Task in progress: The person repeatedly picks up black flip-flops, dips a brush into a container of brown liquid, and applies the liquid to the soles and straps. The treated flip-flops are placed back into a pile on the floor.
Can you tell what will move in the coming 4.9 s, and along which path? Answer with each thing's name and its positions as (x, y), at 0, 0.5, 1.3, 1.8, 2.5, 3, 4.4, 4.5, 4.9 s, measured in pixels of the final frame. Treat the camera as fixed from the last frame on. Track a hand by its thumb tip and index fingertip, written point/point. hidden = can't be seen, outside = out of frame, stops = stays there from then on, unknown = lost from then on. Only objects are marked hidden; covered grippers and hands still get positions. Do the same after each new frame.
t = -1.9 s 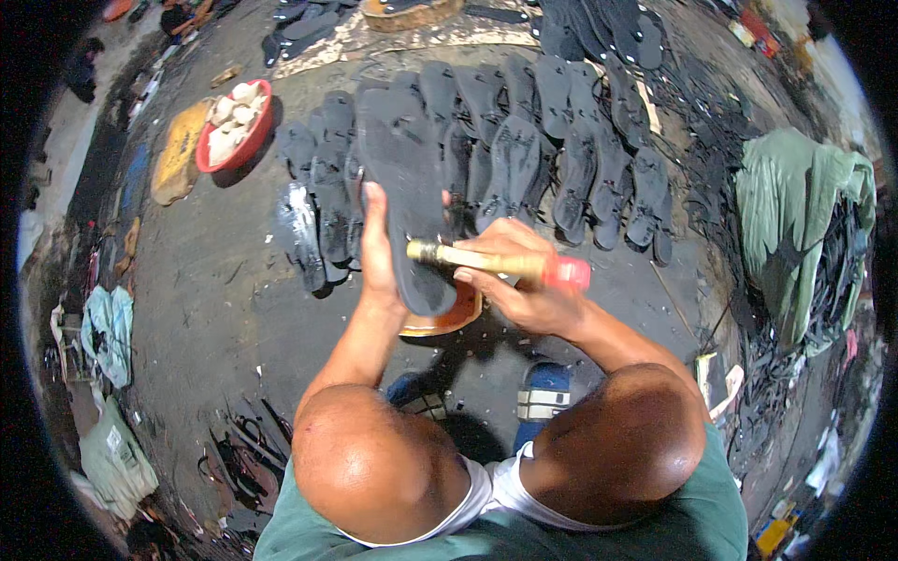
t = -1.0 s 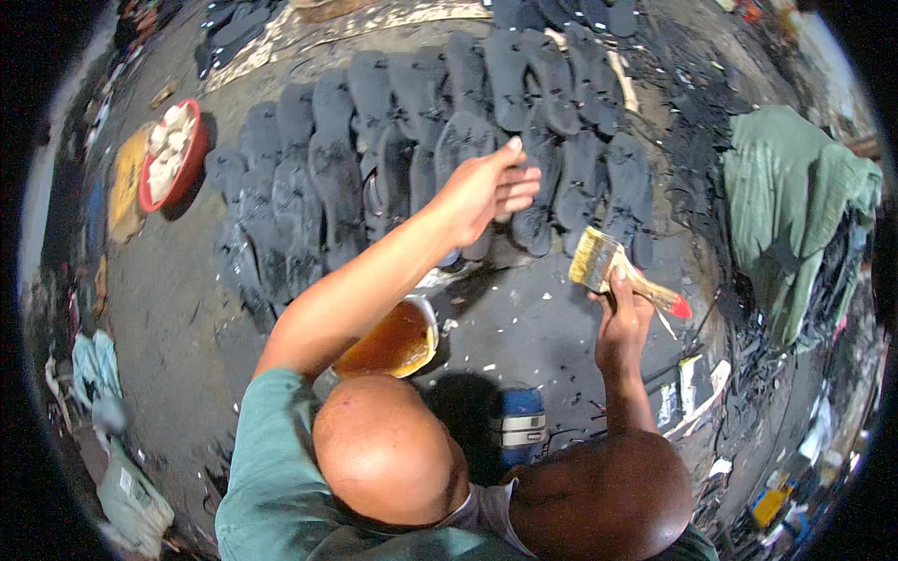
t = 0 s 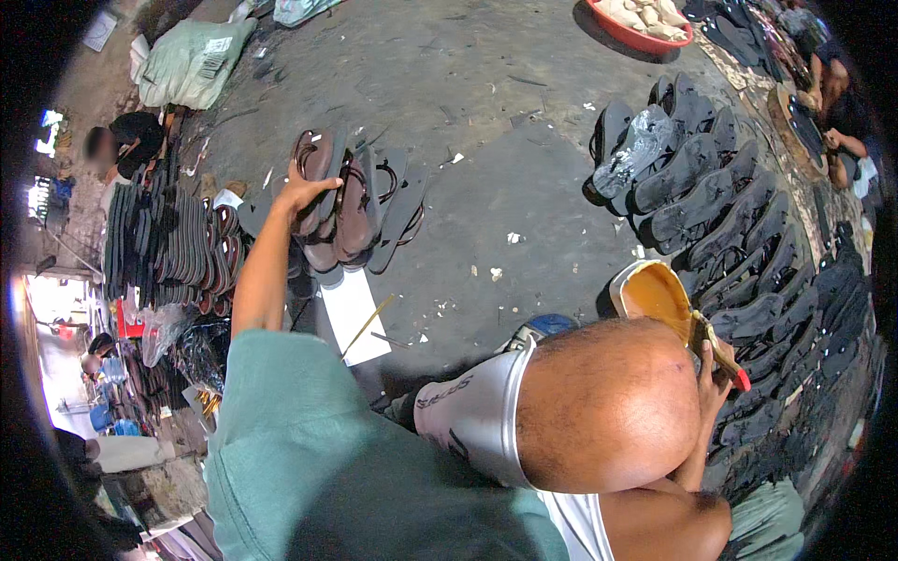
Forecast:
wooden brush with red tip: (718, 351) (721, 363) (698, 357) (682, 369) (802, 369) (800, 419) (826, 400) (839, 425) (830, 402)
brown flip-flop with black sole: (354, 210) (354, 210) (505, 253) (565, 272) (852, 279) (835, 317) (815, 335) (799, 368) (806, 365)
brown flip-flop with black sole: (313, 175) (328, 156) (501, 165) (492, 157) stops
left hand: (338, 183)/(293, 157) (354, 188)/(298, 162) (484, 221)/(453, 161) (543, 293)/(542, 256) (831, 241)/(819, 244) (824, 265)/(816, 281) (801, 323)/(798, 330) (798, 338)/(790, 343) (804, 309)/(792, 344)
right hand: (707, 345)/(707, 340) (708, 356)/(710, 349) (684, 358)/(689, 358) (672, 368)/(683, 369) (801, 362)/(797, 345) (799, 387)/(808, 378) (832, 381)/(833, 370) (840, 391)/(846, 384) (828, 380)/(844, 374)

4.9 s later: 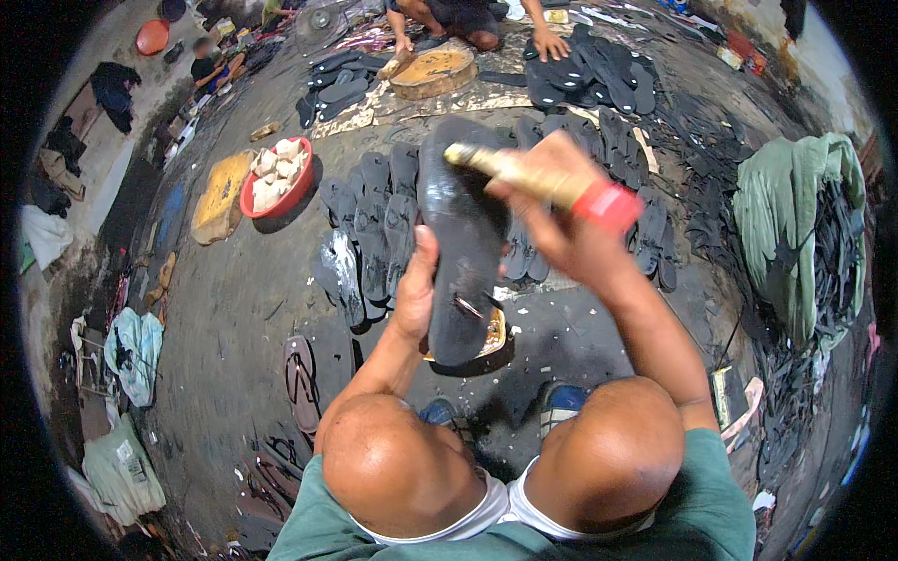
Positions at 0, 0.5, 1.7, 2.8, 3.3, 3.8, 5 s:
wooden brush with red tip: (540, 180) (528, 293) (477, 308) (532, 322) (526, 317) (538, 247) (560, 185)
brown flip-flop with black sole: (463, 236) (425, 215) hidden hidden hidden hidden hidden
brown flip-flop with black sole: (334, 359) (334, 359) (334, 359) (372, 385) (314, 314) (418, 168) (459, 211)
left hand: (414, 228)/(481, 224) (390, 196)/(442, 194) (380, 392)/(351, 384) (393, 447)/(371, 437) (307, 332)/(326, 323) (405, 199)/(437, 200) (449, 236)/(471, 217)
right hand: (507, 188)/(504, 161) (513, 300)/(503, 283) (478, 310)/(485, 300) (527, 331)/(537, 324) (515, 325)/(520, 317) (508, 247)/(499, 242) (509, 186)/(508, 182)

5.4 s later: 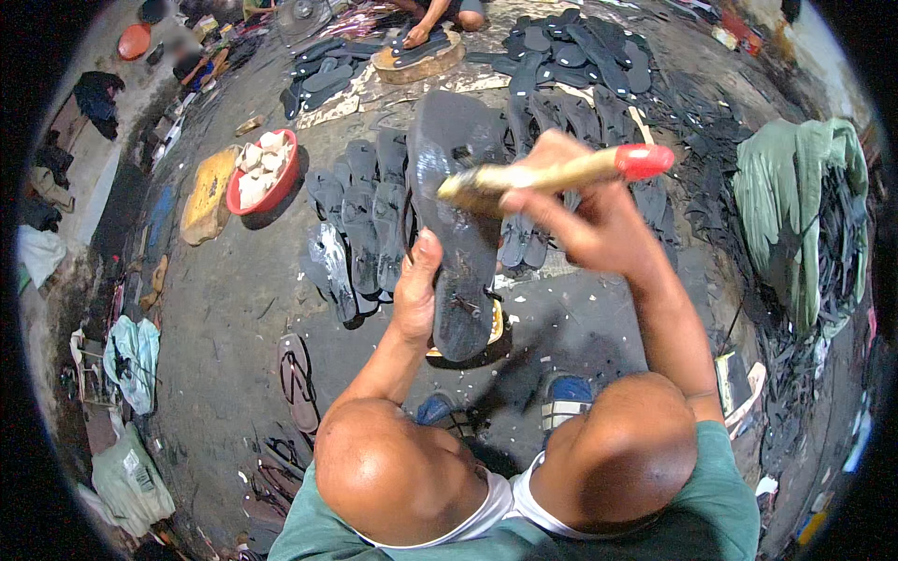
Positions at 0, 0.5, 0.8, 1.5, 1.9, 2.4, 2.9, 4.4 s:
wooden brush with red tip: (550, 175) (529, 188) (521, 256) (612, 237) (472, 305) (516, 309) (508, 320) (502, 236)
brown flip-flop with black sole: (460, 224) (450, 207) (419, 187) (503, 132) hidden hidden hidden hidden
brown flip-flop with black sole: (297, 381) (297, 381) (297, 381) (297, 381) (297, 381) (301, 358) (334, 349) (377, 194)
left hand: (434, 233)/(482, 225) (411, 206)/(475, 206) (393, 184)/(438, 175) (479, 148)/(492, 159) (329, 358)/(297, 360) (326, 396)/(304, 386) (352, 368)/(331, 356) (352, 212)/(406, 187)
right hand: (523, 184)/(519, 165) (492, 214)/(488, 195) (496, 277)/(489, 262) (597, 237)/(595, 237) (473, 307)/(473, 296) (513, 318)/(518, 307) (508, 330)/(523, 320) (461, 255)/(458, 234)

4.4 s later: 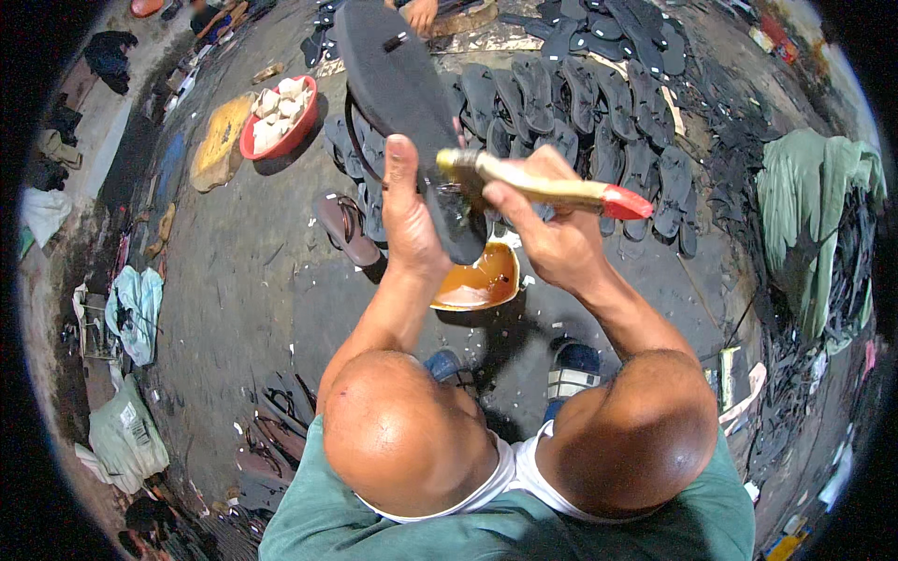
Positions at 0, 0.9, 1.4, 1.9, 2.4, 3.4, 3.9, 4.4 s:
wooden brush with red tip: (540, 185) (600, 120) (588, 110) (536, 258) (543, 187) (611, 193) (641, 198) (555, 218)
brown flip-flop with black sole: (410, 126) (494, 163) (487, 168) (398, 142) (453, 126) hidden hidden hidden
glossy black-soled brown flip-flop: (345, 229) (345, 229) (345, 229) (345, 229) (345, 229) (343, 226) (305, 213) (335, 216)
left hand: (379, 144)/(437, 127) (479, 177)/(506, 163) (433, 166)/(502, 167) (367, 142)/(424, 123) (415, 136)/(460, 129) (386, 264)/(347, 243) (306, 250)/(313, 240) (338, 316)/(326, 319)
right hand: (495, 200)/(493, 178) (551, 108)/(549, 95) (543, 121)/(538, 98) (512, 271)/(503, 252) (523, 179)/(524, 171) (602, 185)/(597, 184) (628, 191)/(621, 189) (536, 228)/(539, 219)

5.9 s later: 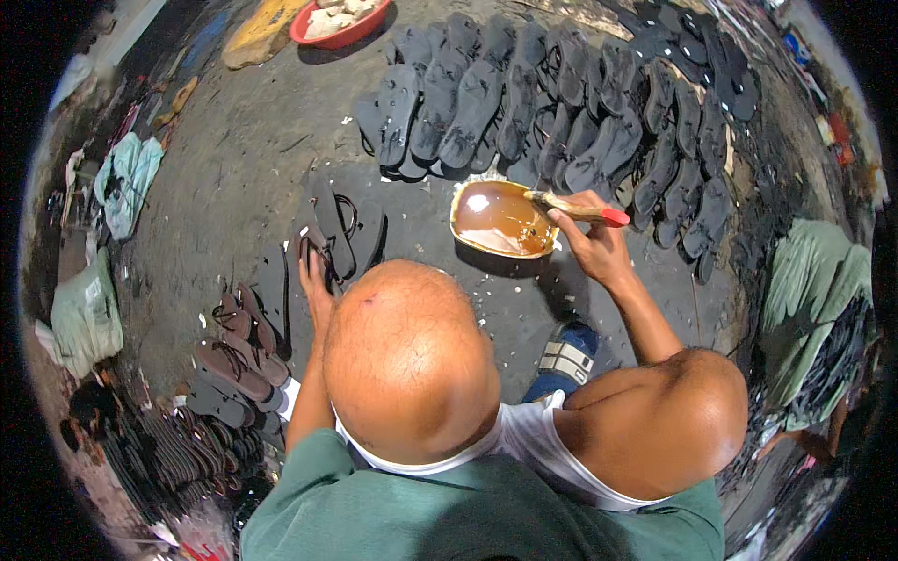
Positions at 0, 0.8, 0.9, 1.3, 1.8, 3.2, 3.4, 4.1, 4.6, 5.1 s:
wooden brush with red tip: (575, 209) (558, 233) (554, 233) (580, 238) (580, 230) (676, 169) (627, 180) (686, 117) (723, 107) (571, 219)
brown flip-flop with black sole: hidden (300, 277) (294, 286) (303, 273) (281, 264) (556, 71) (537, 64) (585, 106) (600, 140) (464, 98)
left hand: (344, 280)/(303, 266) (310, 306)/(276, 296) (308, 310)/(277, 297) (312, 305)/(293, 285) (286, 282)/(276, 272) (523, 72)/(556, 78) (497, 56)/(545, 69) (558, 115)/(575, 105) (547, 121)/(585, 137) (434, 80)/(480, 90)
right hand: (553, 216)/(555, 202) (559, 234)/(562, 224) (563, 240)/(567, 230) (565, 244)/(564, 233) (564, 239)/(570, 230) (622, 149)/(622, 132) (583, 179)/(585, 151) (650, 91)/(639, 83) (668, 94)/(669, 84) (547, 218)/(544, 202)

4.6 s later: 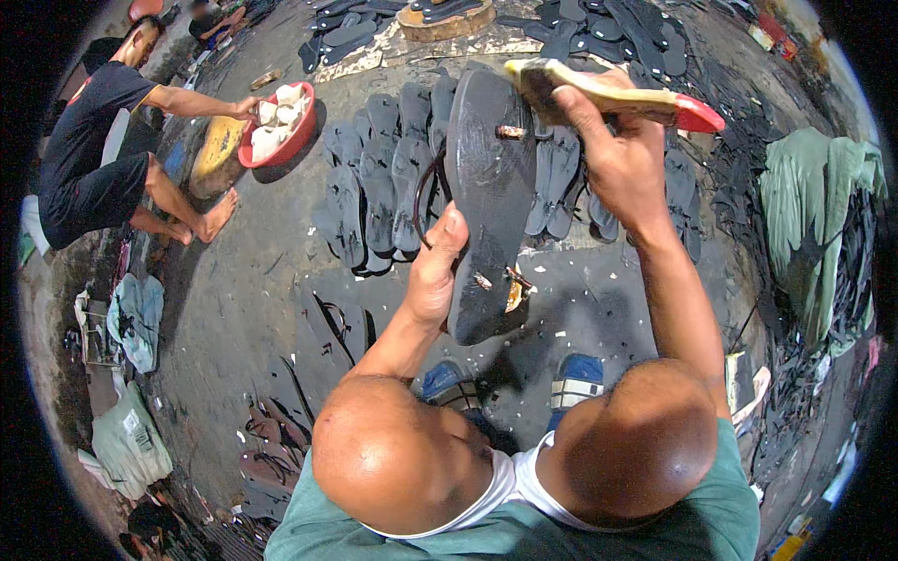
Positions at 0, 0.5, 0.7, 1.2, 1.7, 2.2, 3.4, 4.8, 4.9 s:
wooden brush with red tip: (610, 98) (505, 279) (580, 212) (603, 216) (501, 254) (534, 283) (531, 189) (582, 155) (595, 143)
brown flip-flop with black sole: (488, 203) (377, 197) (410, 189) (444, 104) hidden hidden hidden hidden hidden
brown flip-flop with black sole: (327, 331) (327, 331) (327, 331) (327, 331) (321, 334) (307, 346) (399, 134) (461, 178) (473, 181)
left hand: (435, 205)/(492, 194) (350, 186)/(394, 178) (394, 179)/(427, 176) (433, 118)/(451, 133) (342, 355)/(332, 367) (324, 378)/(298, 373) (389, 162)/(423, 148) (467, 199)/(481, 165) (474, 203)/(493, 178)
right hand: (543, 119)/(543, 105) (481, 287)/(475, 272) (563, 212)/(560, 208) (589, 216)/(587, 210) (488, 263)/(491, 251) (527, 297)/(540, 284) (499, 198)/(491, 192) (520, 149)/(521, 137) (527, 145)/(530, 127)

